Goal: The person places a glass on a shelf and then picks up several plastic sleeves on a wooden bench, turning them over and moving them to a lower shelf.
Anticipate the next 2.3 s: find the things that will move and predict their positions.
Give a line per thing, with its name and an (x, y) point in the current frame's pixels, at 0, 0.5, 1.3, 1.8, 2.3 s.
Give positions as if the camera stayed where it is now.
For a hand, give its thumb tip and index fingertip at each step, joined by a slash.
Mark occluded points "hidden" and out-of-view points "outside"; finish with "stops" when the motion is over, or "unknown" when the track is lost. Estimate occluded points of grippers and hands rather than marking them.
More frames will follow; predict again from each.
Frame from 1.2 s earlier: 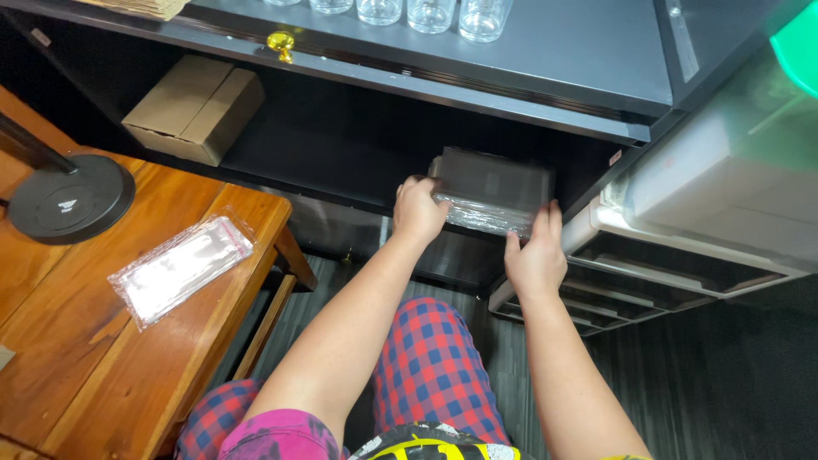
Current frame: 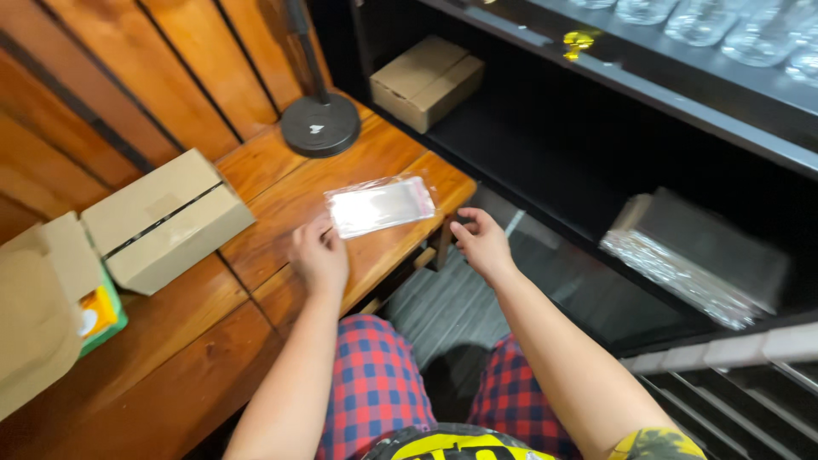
small pack of clear plastic sleeves with pink strip: (380, 207) (379, 205) (389, 219) (404, 225) (530, 226)
left hand: (332, 234)/(328, 227) (343, 233)/(328, 222) (352, 234)/(343, 228) (363, 244)/(355, 233) (479, 233)/(472, 217)
right hand: (453, 225)/(460, 214) (429, 209)/(437, 201) (431, 226)/(438, 227) (450, 238)/(462, 228) (572, 266)/(578, 255)

